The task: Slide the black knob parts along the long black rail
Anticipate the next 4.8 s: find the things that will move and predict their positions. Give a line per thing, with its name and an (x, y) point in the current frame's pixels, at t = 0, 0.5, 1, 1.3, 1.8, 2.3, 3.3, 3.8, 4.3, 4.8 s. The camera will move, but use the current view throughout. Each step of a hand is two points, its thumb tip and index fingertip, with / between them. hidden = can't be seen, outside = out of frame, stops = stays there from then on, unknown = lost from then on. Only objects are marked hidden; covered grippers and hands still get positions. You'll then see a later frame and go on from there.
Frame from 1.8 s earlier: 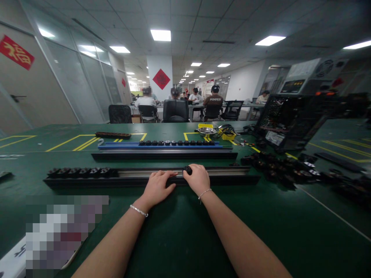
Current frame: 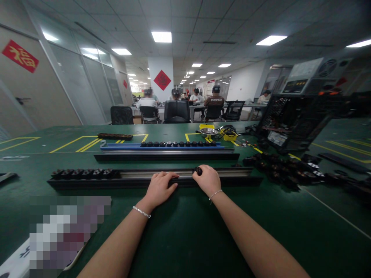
black knob part: (199, 171) (203, 171) (208, 171) (211, 171) (214, 171) (216, 170) (220, 169) (222, 170) (224, 170) (226, 170)
right hand: (197, 172)/(197, 172) (201, 172)/(201, 172) (205, 172)/(206, 172) (208, 172)/(208, 171) (211, 172)/(211, 172) (213, 171)/(213, 171) (217, 171)/(216, 172) (219, 171)/(218, 172) (220, 171)/(220, 172) (222, 171)/(221, 172)

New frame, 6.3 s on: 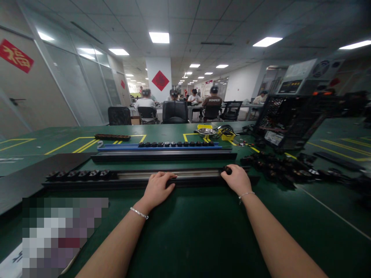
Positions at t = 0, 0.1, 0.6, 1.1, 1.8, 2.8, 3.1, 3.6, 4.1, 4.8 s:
black knob part: (228, 171) (229, 171) (232, 170) (235, 170) (239, 169) (244, 169) (246, 169) (250, 169) (254, 169) (262, 170)
right hand: (224, 171)/(224, 171) (225, 171)/(225, 171) (229, 171)/(229, 170) (231, 170)/(232, 169) (236, 170)/(236, 170) (240, 170)/(241, 168) (243, 170)/(243, 168) (247, 170)/(248, 167) (250, 171)/(250, 167) (257, 171)/(259, 167)

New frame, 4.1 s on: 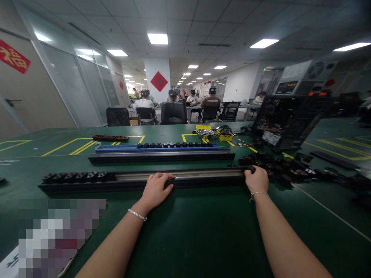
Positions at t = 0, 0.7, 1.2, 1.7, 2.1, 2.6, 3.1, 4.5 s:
black knob part: (252, 169) (259, 170) (266, 175) (267, 180) (268, 185) stops
left hand: (171, 185)/(174, 177) (171, 185)/(175, 178) (171, 185)/(174, 177) (171, 185)/(173, 178) (161, 176)/(163, 172) (125, 174)/(115, 173) (124, 174)/(117, 174) (120, 176)/(113, 175)
right hand: (248, 171)/(248, 167) (255, 171)/(256, 167) (260, 175)/(263, 172) unknown

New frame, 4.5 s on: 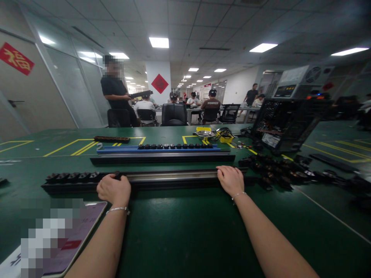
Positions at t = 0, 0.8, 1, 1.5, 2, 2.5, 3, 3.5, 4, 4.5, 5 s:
black knob part: (118, 176) (126, 175) (128, 175) (130, 175) (135, 174) (138, 175) (141, 174) (142, 174) (143, 174) stops
left hand: (122, 176)/(115, 175) (131, 174)/(123, 173) (132, 174)/(124, 173) (134, 174)/(127, 173) (139, 174)/(132, 173) (141, 175)/(135, 173) (144, 174)/(137, 173) (145, 175)/(139, 173) (146, 174)/(140, 173) stops

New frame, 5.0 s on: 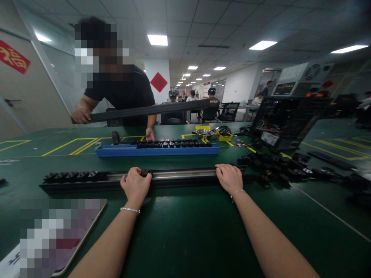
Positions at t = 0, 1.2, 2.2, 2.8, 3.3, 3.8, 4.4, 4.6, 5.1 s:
black knob part: (144, 173) (149, 172) (155, 173) (157, 173) (159, 173) (160, 172) (164, 173) (167, 173) (170, 173)
left hand: (147, 173)/(141, 171) (152, 173)/(146, 172) (157, 173)/(150, 174) (159, 174)/(153, 175) (160, 174)/(154, 175) (160, 174)/(155, 175) (162, 175)/(159, 176) (164, 176)/(161, 176) (167, 178)/(165, 176)

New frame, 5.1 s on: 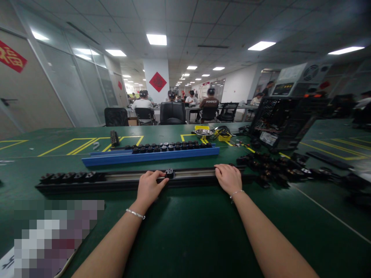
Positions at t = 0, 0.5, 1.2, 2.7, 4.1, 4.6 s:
black knob part: (169, 173) (172, 173) (176, 173) (183, 173) (197, 172) (203, 170)
left hand: (166, 179)/(164, 176) (169, 182)/(168, 176) (171, 185)/(172, 180) (172, 189)/(176, 178) (172, 186)/(175, 174) (172, 186)/(175, 174)
right hand: (217, 168)/(214, 168) (218, 169)/(214, 167) (218, 169)/(214, 167) (180, 173)/(181, 168) (196, 172)/(196, 168) (202, 171)/(201, 168)

